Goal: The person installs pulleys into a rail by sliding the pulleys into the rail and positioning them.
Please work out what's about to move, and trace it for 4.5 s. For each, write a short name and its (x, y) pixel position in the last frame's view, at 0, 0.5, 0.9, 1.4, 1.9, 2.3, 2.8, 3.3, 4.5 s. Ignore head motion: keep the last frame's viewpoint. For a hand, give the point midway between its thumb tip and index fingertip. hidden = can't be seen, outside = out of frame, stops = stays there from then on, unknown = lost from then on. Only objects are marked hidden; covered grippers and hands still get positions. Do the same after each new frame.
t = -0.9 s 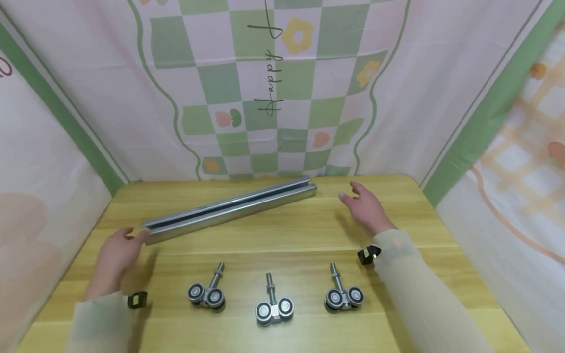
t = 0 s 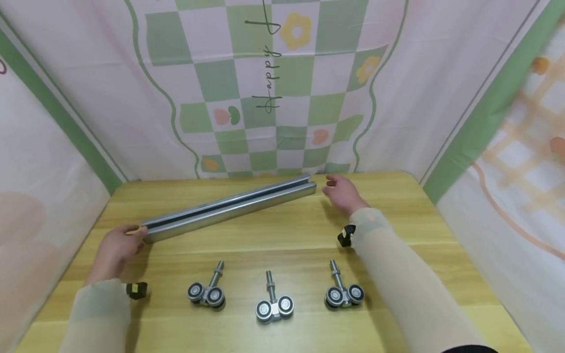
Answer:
long silver metal rail: (231, 208) (231, 208) (231, 208) (230, 207) (232, 206) (237, 205) (249, 203) (259, 202) (265, 208)
left hand: (153, 228) (155, 226) (156, 227) (156, 223) (159, 221) (165, 216) (178, 210) (188, 207) (195, 210)
right hand: (336, 181) (328, 181) (327, 182) (321, 179) (321, 181) (326, 182) (340, 185) (349, 189) (359, 197)

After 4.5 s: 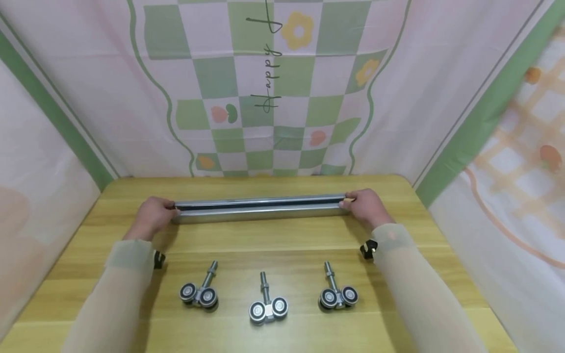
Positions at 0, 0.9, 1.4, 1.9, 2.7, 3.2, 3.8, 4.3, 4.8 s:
metal wheeled pulley with bolt: (336, 292) (336, 292) (336, 292) (336, 292) (336, 292) (336, 294) (339, 293) (340, 293) (350, 288)
right hand: (354, 199) (355, 201) (363, 196) (346, 235) (336, 274) (340, 275) (343, 270) (344, 273) (352, 266)

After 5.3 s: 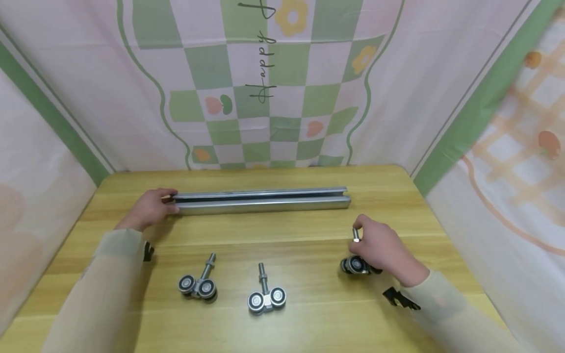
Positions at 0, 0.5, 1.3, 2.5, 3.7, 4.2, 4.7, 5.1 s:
metal wheeled pulley with bolt: (360, 261) (368, 243) (373, 225) (374, 225) (377, 221) (380, 212) (378, 203) (371, 199)
right hand: (365, 236) (380, 220) (393, 207) (396, 208) (399, 209) (403, 199) (401, 190) (394, 187)

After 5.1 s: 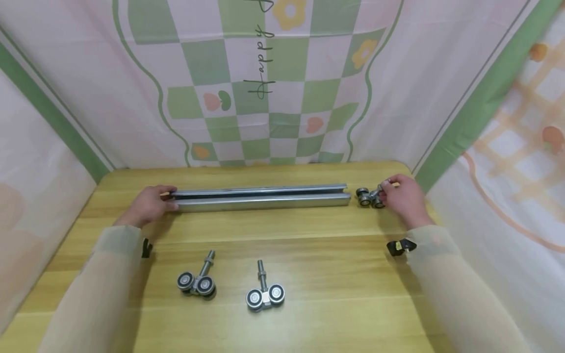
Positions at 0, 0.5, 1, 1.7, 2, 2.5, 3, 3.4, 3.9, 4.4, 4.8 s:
metal wheeled pulley with bolt: (372, 196) (366, 195) (363, 195) (361, 195) (361, 195) (359, 195) (359, 195) (357, 194) (350, 193) (344, 193) (343, 192)
right hand: (395, 184) (389, 182) (385, 182) (380, 183) (379, 183) (375, 182) (376, 181) (375, 180) (367, 180) (361, 179) (361, 179)

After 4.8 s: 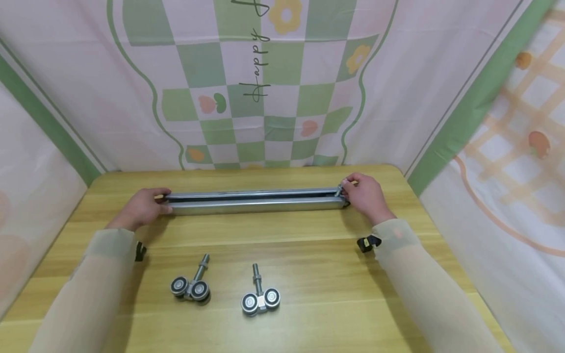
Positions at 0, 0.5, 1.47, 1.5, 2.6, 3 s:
metal wheeled pulley with bolt: (337, 195) (331, 194) (307, 195) (306, 195) hidden hidden
right hand: (355, 182) (348, 182) (322, 184) (321, 185) (285, 188) (275, 188)

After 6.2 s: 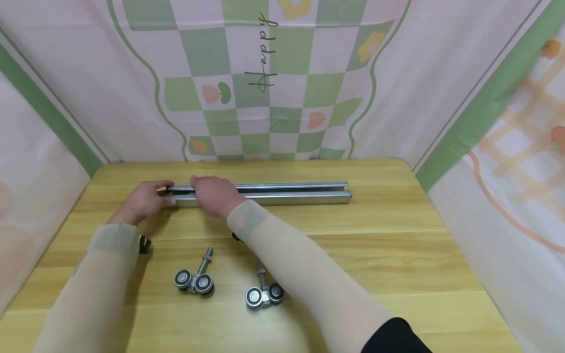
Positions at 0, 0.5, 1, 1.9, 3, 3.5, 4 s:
right hand: (207, 184) (196, 184) (191, 185) (197, 185) (254, 220) (267, 231) (272, 252)

